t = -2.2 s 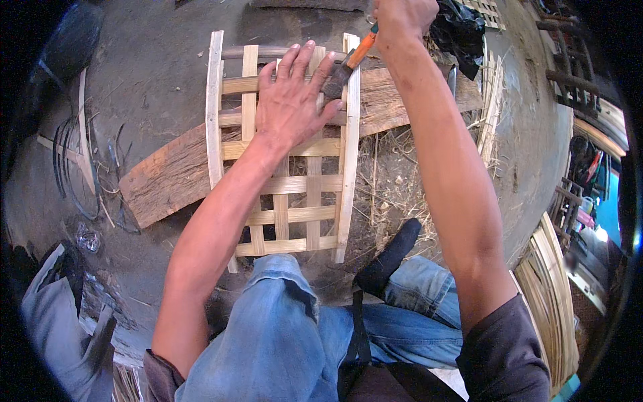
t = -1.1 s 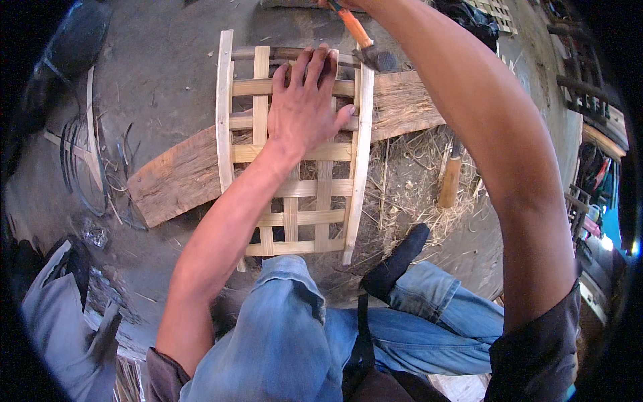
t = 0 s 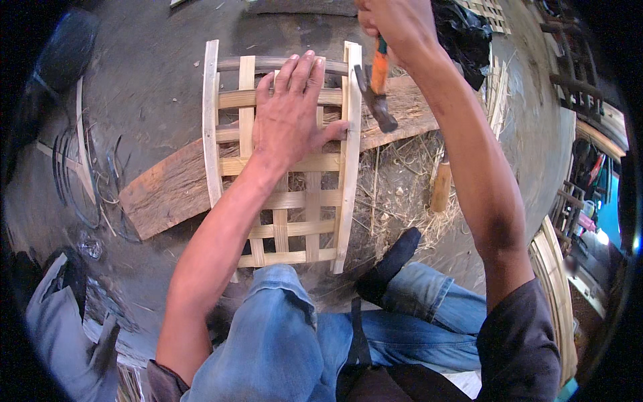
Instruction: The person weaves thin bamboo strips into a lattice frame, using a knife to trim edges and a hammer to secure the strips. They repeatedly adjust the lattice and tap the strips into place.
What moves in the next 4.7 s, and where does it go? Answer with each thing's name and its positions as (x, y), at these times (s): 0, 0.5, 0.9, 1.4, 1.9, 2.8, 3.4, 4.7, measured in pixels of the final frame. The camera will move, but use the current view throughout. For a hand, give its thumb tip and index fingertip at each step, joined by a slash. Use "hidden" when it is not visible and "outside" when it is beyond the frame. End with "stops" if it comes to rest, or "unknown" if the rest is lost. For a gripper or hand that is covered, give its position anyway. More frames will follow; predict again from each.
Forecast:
claw hammer with orange and teal handle: (379, 70) (362, 52) (372, 20) (422, 67) (423, 117) (383, 155) (386, 157) (381, 148)
woven bamboo lattice frame: (284, 165) (282, 165) (295, 161) (289, 162) (283, 164) (280, 161) (281, 162) (271, 150)
left hand: (343, 122)/(322, 60) (345, 123)/(318, 62) (359, 125)/(338, 64) unknown
right hand: outside outside outside (456, 46)/(459, 38) (427, 142)/(416, 134) (385, 161)/(372, 175) (382, 163)/(371, 178) (375, 163)/(380, 145)

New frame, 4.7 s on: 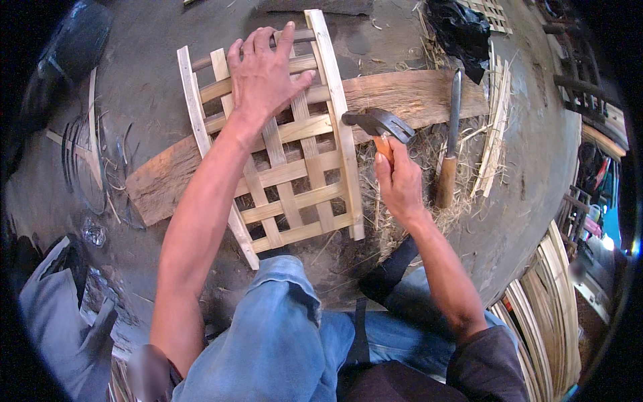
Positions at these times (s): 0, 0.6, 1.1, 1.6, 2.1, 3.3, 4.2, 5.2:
claw hammer with orange and teal handle: (382, 141) (376, 122) (382, 115) (376, 109) (368, 129) (355, 51) (334, 78) (374, 105)
left hand: (307, 72)/(293, 25) (302, 72)/(284, 28) (304, 73)/(287, 28) (302, 71)/(282, 28) (299, 72)/(280, 29) (301, 69)/(281, 26) (305, 69)/(281, 27) (298, 66)/(271, 25)
right hand: (377, 155)/(382, 139) (364, 129)/(367, 108) (368, 124)/(376, 106) (363, 120)/(369, 109) (374, 134)/(377, 116) (354, 62)/(362, 55) (346, 73)/(340, 66) (378, 116)/(375, 96)

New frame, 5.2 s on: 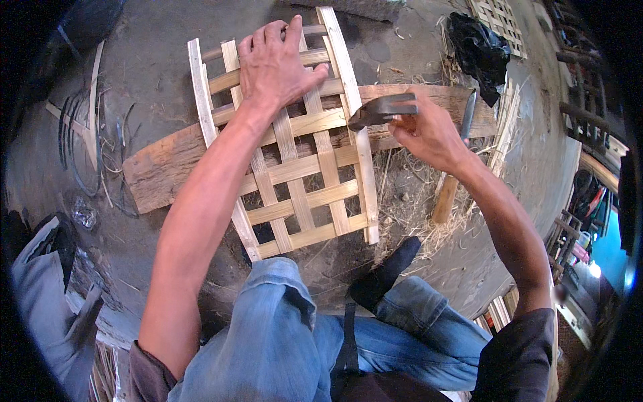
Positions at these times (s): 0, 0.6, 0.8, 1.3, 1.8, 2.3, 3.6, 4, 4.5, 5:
claw hammer with orange and teal handle: (390, 115) (373, 100) (388, 122) (377, 136) (382, 121) (385, 101) (386, 70) (374, 88) (382, 73) (380, 80)
right hand: (393, 126)/(392, 106) (379, 111)/(382, 96) (390, 130)/(392, 111) (383, 136)/(382, 114) (381, 127)/(379, 109) (401, 86)/(377, 108) (387, 65)/(383, 85) (373, 85)/(370, 99) (377, 73)/(375, 90) (373, 86)/(375, 98)

